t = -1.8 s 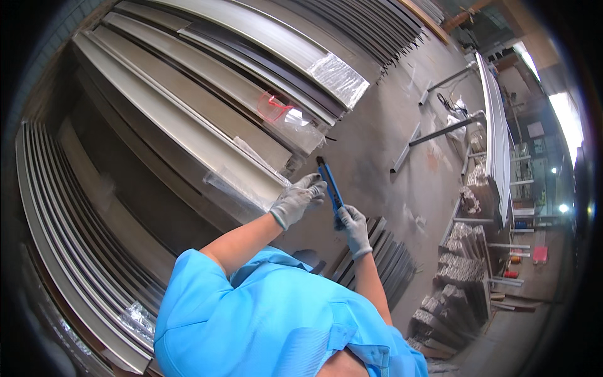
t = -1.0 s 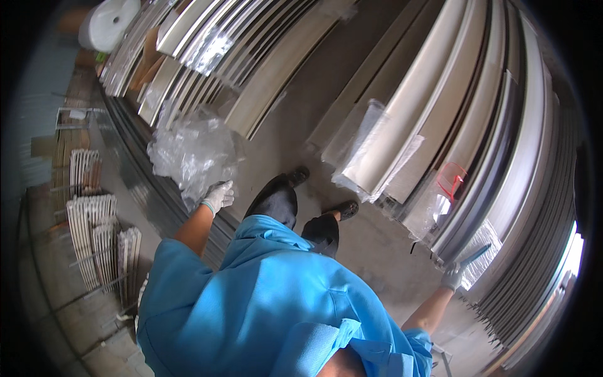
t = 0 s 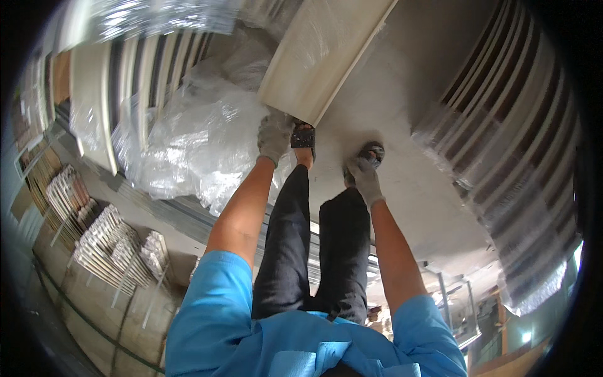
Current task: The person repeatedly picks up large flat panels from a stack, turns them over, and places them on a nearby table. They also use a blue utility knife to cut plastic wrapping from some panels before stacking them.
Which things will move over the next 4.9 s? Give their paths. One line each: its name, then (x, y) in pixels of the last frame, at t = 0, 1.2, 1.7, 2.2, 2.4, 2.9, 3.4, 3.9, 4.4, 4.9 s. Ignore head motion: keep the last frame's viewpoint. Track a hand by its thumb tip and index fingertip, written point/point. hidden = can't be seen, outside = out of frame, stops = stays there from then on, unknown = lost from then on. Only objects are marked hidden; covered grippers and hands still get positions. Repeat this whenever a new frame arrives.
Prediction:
long dark brown panel with cream underside: (334, 42) (384, 47) (387, 36) (354, 90) (346, 94) (350, 101) (362, 102) (400, 80) (467, 87) (487, 32)
left hand: (289, 123)/(273, 112) (310, 111)/(312, 108) (315, 111)/(313, 113) (302, 163)/(295, 160) (301, 158)/(293, 151) (308, 143)/(303, 138) (329, 144)/(325, 141) (349, 123)/(336, 122) (413, 56)/(411, 73) outside
right hand: (350, 162)/(349, 164) (375, 139)/(368, 133) (367, 130)/(363, 132) (337, 165)/(340, 166) (335, 164)/(338, 167) (343, 169)/(343, 168) (344, 186)/(348, 182) (364, 213)/(368, 210) (381, 266)/(377, 265) (344, 319)/(346, 311)

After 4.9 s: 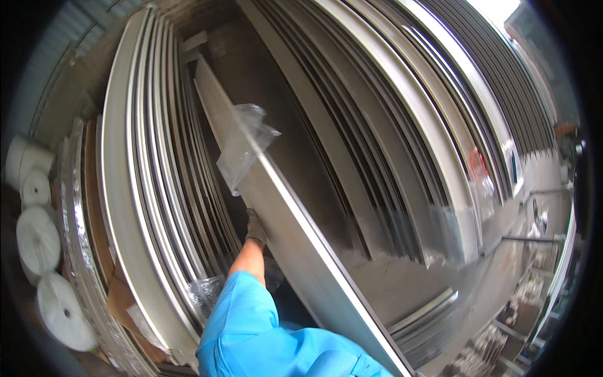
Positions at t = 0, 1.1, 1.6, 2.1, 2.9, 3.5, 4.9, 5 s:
long dark brown panel with cream underside: (287, 231) (394, 323) (450, 340) (498, 314) (542, 287) (564, 260) (569, 235) (569, 235)
left hand: (248, 207)/(264, 205) (419, 302)/(423, 312) (483, 318)/(487, 330) (507, 309)/(507, 322) (547, 273)/(544, 279) (567, 248)/(564, 254) (574, 222)/(573, 224) (574, 222)/(573, 224)
right hand: (403, 365)/(404, 361) outside outside outside (507, 363)/(494, 372) unknown

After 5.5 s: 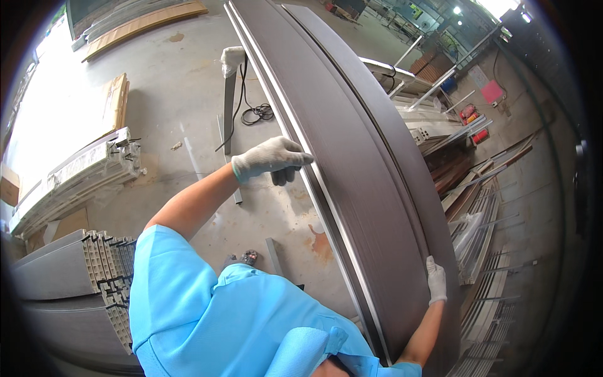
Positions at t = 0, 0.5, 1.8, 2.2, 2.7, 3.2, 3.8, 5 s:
long dark brown panel with cream underside: (353, 174) (353, 190) (342, 253) (362, 253) (369, 267) (397, 257) (408, 250) (390, 221)
left hand: (310, 157)/(298, 168) (314, 168)/(297, 173) (338, 206)/(342, 181) (346, 187)/(342, 172) (340, 184)/(338, 168) (397, 298)/(411, 286) (398, 323)/(414, 308) outside
right hand: (430, 256)/(428, 268) (430, 258)/(430, 275) (411, 367)/(406, 365) (425, 372)/(422, 373) outside outside outside outside

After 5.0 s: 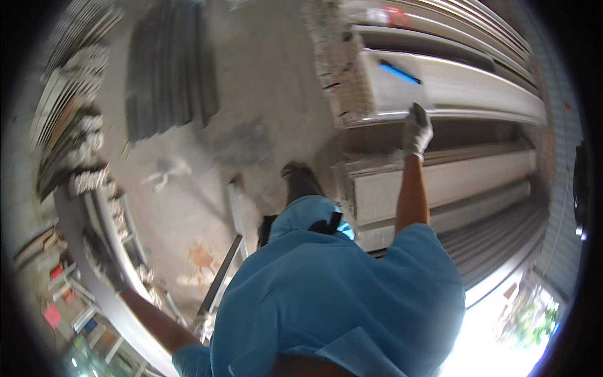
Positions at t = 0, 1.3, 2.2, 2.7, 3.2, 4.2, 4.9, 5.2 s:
blue utility knife: (400, 73) (259, 136) (163, 325) (233, 353) (233, 362) (238, 372) (206, 373) (208, 356)
long black rubber seal strip: hidden (253, 343) (253, 343) (253, 343) (244, 359) (209, 350) (171, 285) (191, 298)
left hand: (98, 240)/(84, 232) (234, 270)/(224, 266) (273, 319)/(272, 315) (263, 355)/(262, 353) outside outside outside outside
right hand: (413, 109)/(413, 105) (268, 148)/(268, 141) (180, 343)/(183, 338) (241, 358)/(238, 355) (245, 369)/(242, 367) outside/(247, 376) outside (228, 368)/(214, 359)

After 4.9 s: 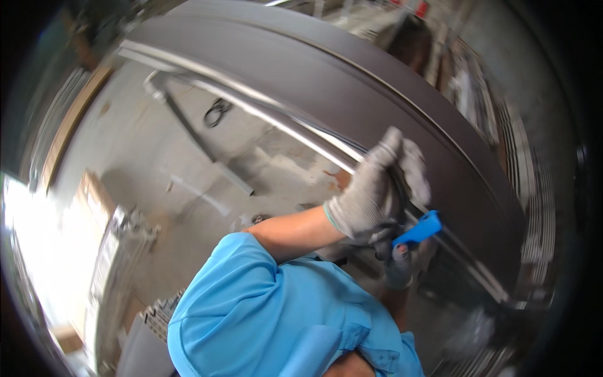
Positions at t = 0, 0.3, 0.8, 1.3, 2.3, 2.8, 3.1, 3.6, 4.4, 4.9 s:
blue utility knife: (417, 231) (420, 261) (425, 259) (477, 282) (531, 264) (524, 251) (520, 251) stops
long black rubber seal strip: (394, 174) (357, 160) (364, 160) (381, 180) (428, 212) (447, 205) (426, 214) (412, 224) (421, 229) (424, 236)
left hand: (380, 125)/(408, 150) (439, 159)/(456, 182) (469, 156)/(483, 178) (513, 219)/(519, 231) (508, 246)/(517, 244) (515, 236)/(516, 234) (509, 240)/(510, 238) (507, 242)/(509, 242) (512, 251)/(512, 250) (512, 253)/(512, 252)
right hand: (383, 245)/(385, 221) (393, 269)/(402, 247) (410, 265)/(415, 246) (459, 277)/(470, 265) (524, 268)/(529, 260) (521, 256)/(520, 253) (517, 257)/(515, 256) (516, 262)/(513, 261) stops

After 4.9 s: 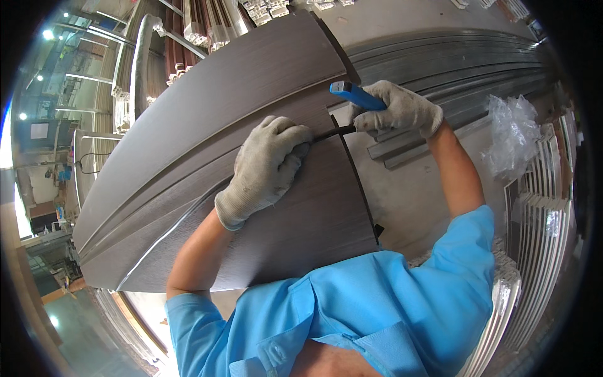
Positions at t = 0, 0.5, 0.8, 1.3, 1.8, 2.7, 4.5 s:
blue utility knife: (359, 96) (358, 98) (357, 88) (348, 100) (331, 116) (305, 109) (152, 198)
long black rubber seal strip: (317, 138) (327, 133) (250, 170) (222, 181) (211, 175) (204, 183) (128, 227)
left hand: (302, 148)/(308, 137) (315, 141)/(320, 128) (323, 143)/(328, 126) (195, 199)/(195, 191) (188, 187)/(183, 190) (186, 190)/(183, 188) (120, 232)/(123, 227)
right hand: (354, 130)/(353, 125) (355, 129)/(353, 126) (360, 106)/(346, 97) (351, 113)/(353, 92) (331, 128)/(333, 108) (313, 119)/(312, 98) (154, 209)/(155, 193)

